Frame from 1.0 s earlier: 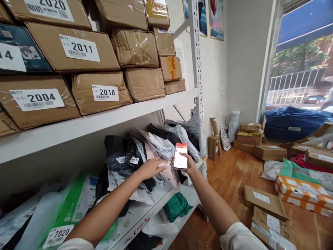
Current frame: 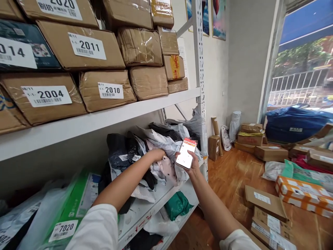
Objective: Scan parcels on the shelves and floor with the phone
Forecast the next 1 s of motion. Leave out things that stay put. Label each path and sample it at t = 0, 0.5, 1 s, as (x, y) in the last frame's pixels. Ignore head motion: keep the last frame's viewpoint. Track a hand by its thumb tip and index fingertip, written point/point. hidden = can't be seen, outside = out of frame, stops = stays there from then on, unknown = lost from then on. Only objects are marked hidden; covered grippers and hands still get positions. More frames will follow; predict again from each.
smartphone: (186, 153) (189, 154) (213, 173)
left hand: (163, 159)/(164, 159) (162, 166)/(163, 157) (162, 163)/(161, 158)
right hand: (187, 152)/(185, 147) (192, 154)/(186, 147) (222, 178)/(207, 165)

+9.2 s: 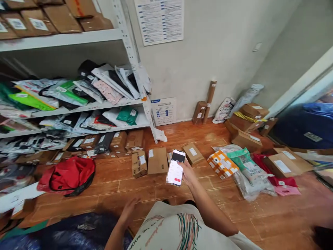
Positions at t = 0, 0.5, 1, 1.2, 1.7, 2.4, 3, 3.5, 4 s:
smartphone: (176, 168) (136, 158) (129, 134) (125, 131) (98, 134) (55, 143) (49, 144) (49, 143) (52, 142)
left hand: (143, 190)/(146, 190) (128, 156)/(139, 155) (120, 132)/(127, 131) (116, 130)/(122, 129) (87, 135)/(96, 133) (42, 144)/(58, 142) (36, 144)/(55, 143) (36, 144)/(53, 142) (38, 141)/(56, 141)
right hand: (177, 164)/(178, 161) (141, 141)/(137, 149) (130, 126)/(130, 128) (127, 123)/(127, 127) (99, 127)/(100, 131) (50, 142)/(59, 138) (50, 137)/(53, 137) (48, 141)/(52, 142) (54, 137)/(56, 141)

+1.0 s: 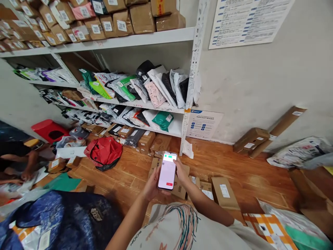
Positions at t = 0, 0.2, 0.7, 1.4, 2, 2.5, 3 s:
smartphone: (168, 172) (163, 161) (134, 149) (97, 141) (93, 141) (93, 139) (96, 138)
left hand: (158, 167)/(166, 163) (154, 159)/(161, 155) (123, 148)/(132, 146) (88, 139)/(100, 139) (84, 138)/(98, 139) (84, 137)/(97, 138) (86, 135)/(100, 137)
right hand: (173, 160)/(171, 160) (169, 151)/(167, 155) (137, 142)/(136, 146) (94, 140)/(101, 137) (95, 134)/(98, 134) (92, 138)/(96, 139) (98, 135)/(99, 138)

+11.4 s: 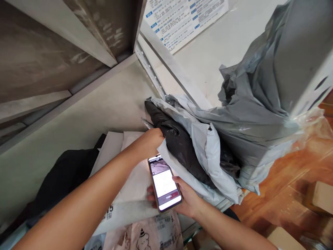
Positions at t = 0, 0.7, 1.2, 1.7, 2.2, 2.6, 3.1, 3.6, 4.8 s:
smartphone: (164, 182) (170, 188) (172, 189) (169, 196) (171, 205) (172, 206) (171, 206) (172, 207) (169, 210)
thin white plastic mailer: (185, 170) (186, 169) (185, 169) (178, 170) (172, 170) stops
right hand: (171, 178)/(155, 182) (171, 173)/(163, 195) (175, 173)/(163, 195) (181, 182)/(157, 199) (179, 191)/(164, 201) (179, 193)/(164, 202) (178, 193)/(167, 199) (175, 205)/(172, 194) (176, 243)/(171, 191)

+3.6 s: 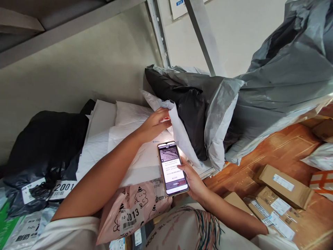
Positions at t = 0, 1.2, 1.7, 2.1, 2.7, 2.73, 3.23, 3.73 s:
thin white plastic mailer: (181, 135) (180, 134) (180, 130) (181, 129) (174, 132) stops
right hand: (177, 167)/(173, 158) (179, 192)/(172, 156) (179, 187)/(173, 154) (188, 183)/(172, 152) (183, 177)/(172, 151) (183, 177)/(171, 151) (179, 177)/(170, 151) (177, 178)/(170, 151)

